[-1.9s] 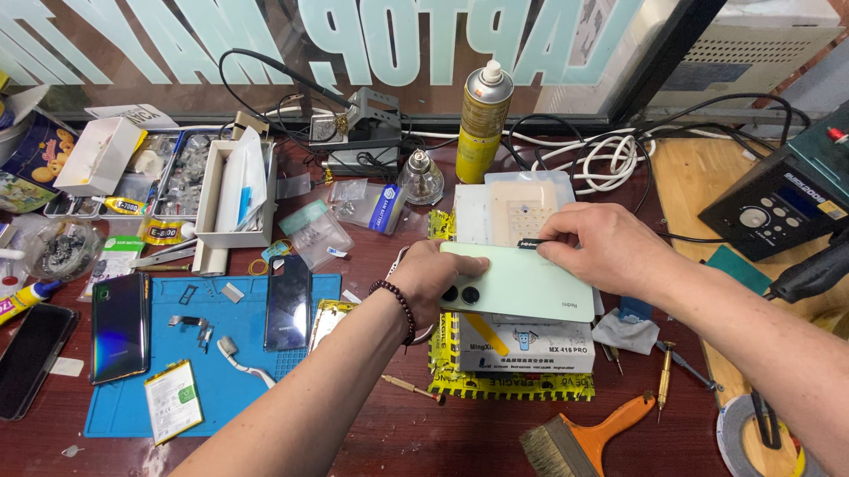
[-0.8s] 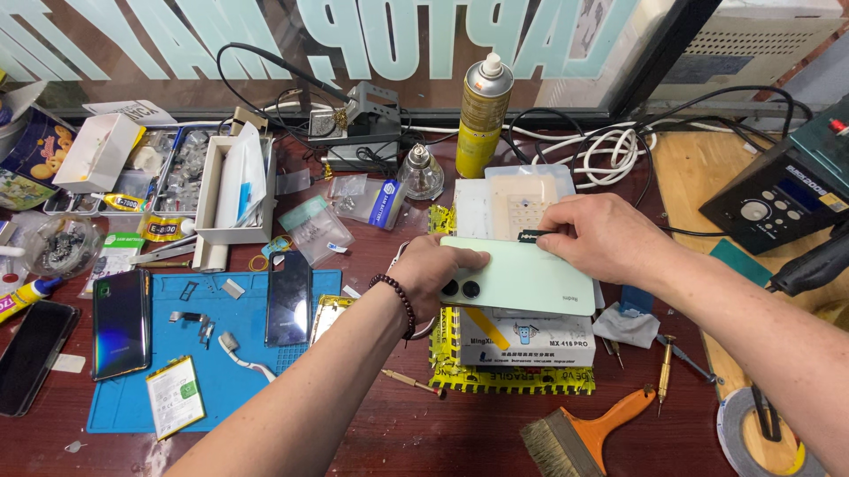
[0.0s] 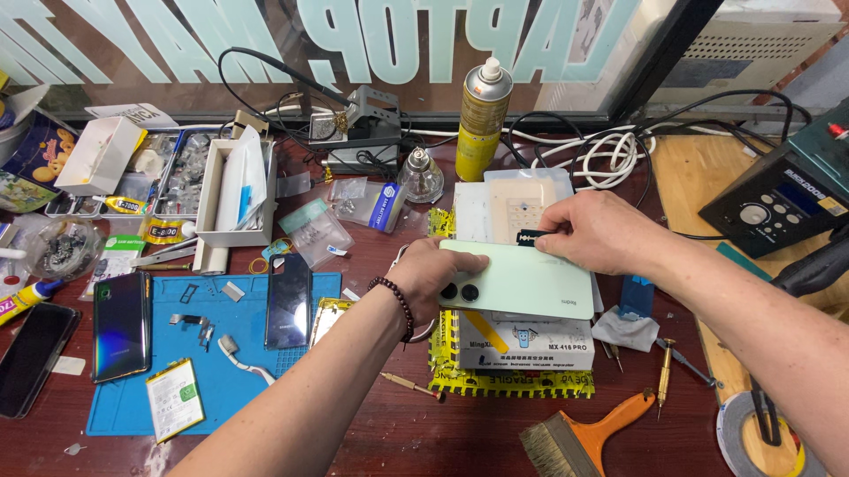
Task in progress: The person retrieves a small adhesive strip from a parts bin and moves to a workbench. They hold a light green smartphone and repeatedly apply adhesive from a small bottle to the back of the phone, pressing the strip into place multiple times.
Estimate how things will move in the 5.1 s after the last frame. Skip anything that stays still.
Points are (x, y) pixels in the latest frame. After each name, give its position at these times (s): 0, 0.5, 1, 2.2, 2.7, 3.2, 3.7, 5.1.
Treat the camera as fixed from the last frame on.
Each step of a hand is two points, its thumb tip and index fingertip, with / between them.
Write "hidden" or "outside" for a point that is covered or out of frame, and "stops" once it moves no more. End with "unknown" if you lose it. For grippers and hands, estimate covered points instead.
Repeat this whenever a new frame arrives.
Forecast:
thin black razor blade: (535, 238) (535, 243) (531, 244) (532, 238) (533, 231) (563, 197) (521, 244) (556, 244)
left hand: (486, 260)/(477, 254) (485, 261)/(480, 253) (482, 260)/(480, 251) (484, 258)/(478, 248) (486, 256)/(479, 248) (486, 255)/(485, 248) (489, 258)/(485, 250) (467, 263)/(469, 257)
right hand: (542, 248)/(546, 242) (545, 251)/(545, 241) (539, 249)/(542, 245) (528, 248)/(527, 235) (532, 232)/(531, 228) (564, 204)/(561, 190) (524, 251)/(523, 239) (565, 250)/(563, 238)

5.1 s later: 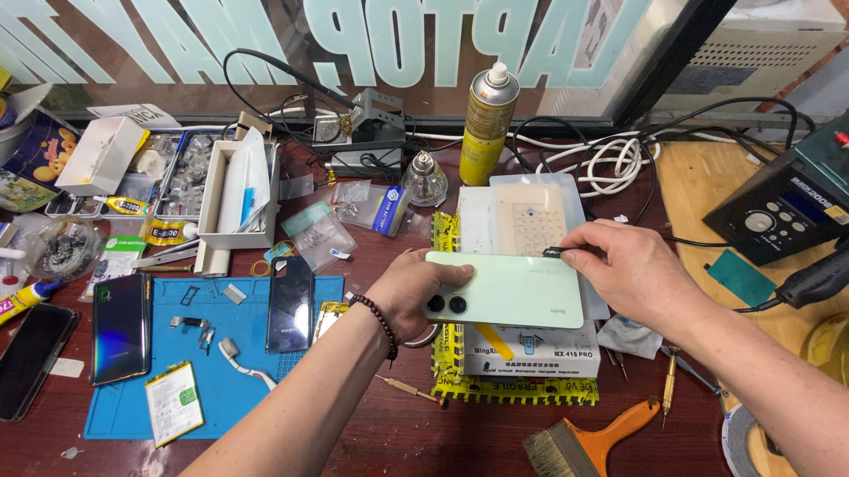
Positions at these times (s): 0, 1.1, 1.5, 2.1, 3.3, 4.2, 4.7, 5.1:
light green smartphone: (504, 290) (505, 288) (505, 289) (505, 290) (505, 292) (503, 293) (495, 287) (487, 281)
thin black razor blade: (560, 252) (553, 253) (555, 251) (553, 254) (551, 256) (551, 256) (543, 254) (537, 250)
left hand: (470, 270)/(471, 264) (472, 267)/(473, 265) (471, 267)/(472, 266) (472, 269)/(473, 265) (474, 270)/(462, 262) (473, 270)/(462, 265) (451, 268)/(460, 266) (443, 264)/(447, 252)
right hand: (568, 257)/(567, 245) (561, 261)/(562, 252) (565, 265)/(562, 238) (566, 261)/(570, 251) (565, 262)/(566, 253) (557, 258)/(559, 251) (619, 284)/(639, 245) (610, 257)/(619, 229)

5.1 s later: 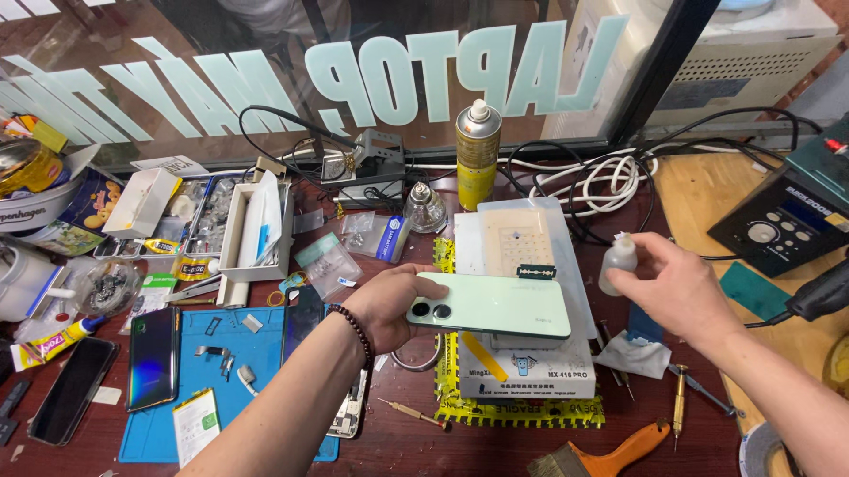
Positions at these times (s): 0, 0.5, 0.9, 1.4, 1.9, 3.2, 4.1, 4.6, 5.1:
small translucent squeeze bottle: (617, 268) (611, 286) (612, 286) (602, 283) (655, 261) hidden hidden hidden hidden
left hand: (444, 289)/(448, 278) (444, 286)/(452, 281) (445, 286)/(453, 282) (448, 287)/(457, 282) (447, 286)/(456, 281) (449, 286)/(456, 284) (461, 287)/(460, 282) stops
right hand: (613, 276)/(622, 247) (594, 300)/(599, 270) (597, 301)/(601, 272) (585, 300)/(590, 268) (649, 261)/(648, 229) (534, 280)/(536, 264) (541, 274)/(552, 269) (544, 275)/(544, 266) (541, 273)/(543, 268)

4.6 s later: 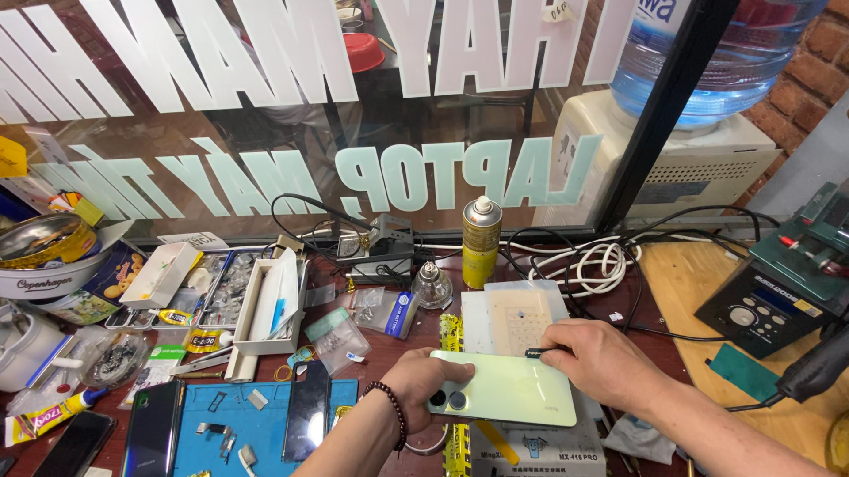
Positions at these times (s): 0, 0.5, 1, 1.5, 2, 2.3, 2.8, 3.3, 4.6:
light green smartphone: (501, 388) (501, 389) (502, 390) (503, 391) (518, 379) (526, 394) stops
thin black razor blade: (543, 354) (542, 355) (541, 355) (543, 354) (550, 317) (525, 345) (509, 352) (508, 354) (519, 355)
left hand: (472, 368)/(467, 364) (473, 368)/(469, 365) (471, 368)/(468, 364) (471, 370)/(466, 364) (482, 358)/(487, 352) (490, 368)/(491, 360) (494, 371)/(492, 364) stops
right hand: (548, 359)/(548, 350) (545, 357)/(547, 351) (543, 359)/(542, 351) (545, 362)/(543, 350) (558, 327)/(555, 312) (528, 351)/(532, 341) (512, 357)/(517, 351) (512, 359)/(517, 351) (519, 360)/(526, 354)

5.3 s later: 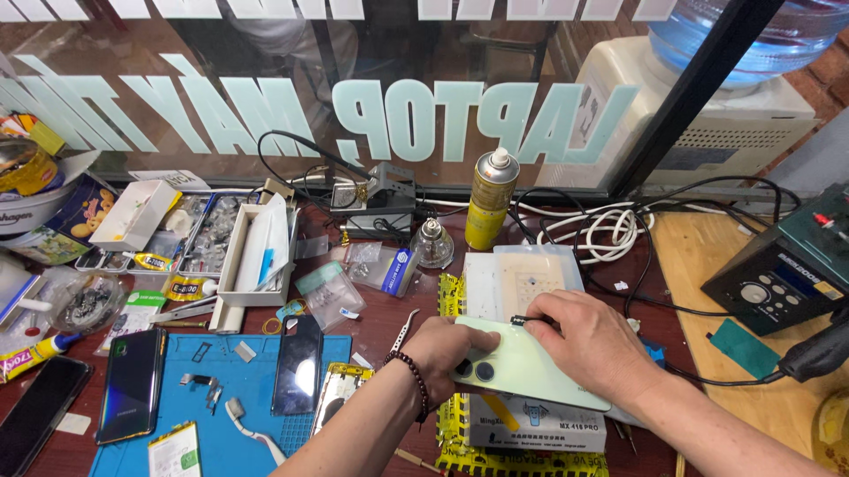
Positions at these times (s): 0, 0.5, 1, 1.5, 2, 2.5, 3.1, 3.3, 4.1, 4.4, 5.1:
thin black razor blade: (528, 322) (526, 321) (524, 321) (520, 322) (516, 319) (518, 321) (516, 322) (515, 321) (514, 320) (512, 320) (507, 319)
small translucent squeeze bottle: (631, 326) (631, 326) (631, 326) (631, 326) (631, 326) (631, 326) (631, 326) (631, 326) (631, 326) (615, 341) (651, 309)
left hand: (498, 337)/(497, 333) (498, 336)/(493, 331) (494, 337)/(494, 336) (493, 336)/(494, 335) (492, 336)/(494, 338) (493, 336)/(493, 336) (495, 338)/(491, 336) (495, 337)/(495, 338) (480, 339)/(485, 341) stops
right hand: (532, 328)/(535, 316) (530, 327)/(535, 321) (529, 329)/(532, 316) (525, 328)/(529, 320) (520, 325)/(526, 321) (523, 335)/(520, 309) (520, 327)/(524, 322) (518, 326)/(521, 322) (619, 363)/(626, 314) (608, 346)/(621, 320) (598, 316)/(603, 287)

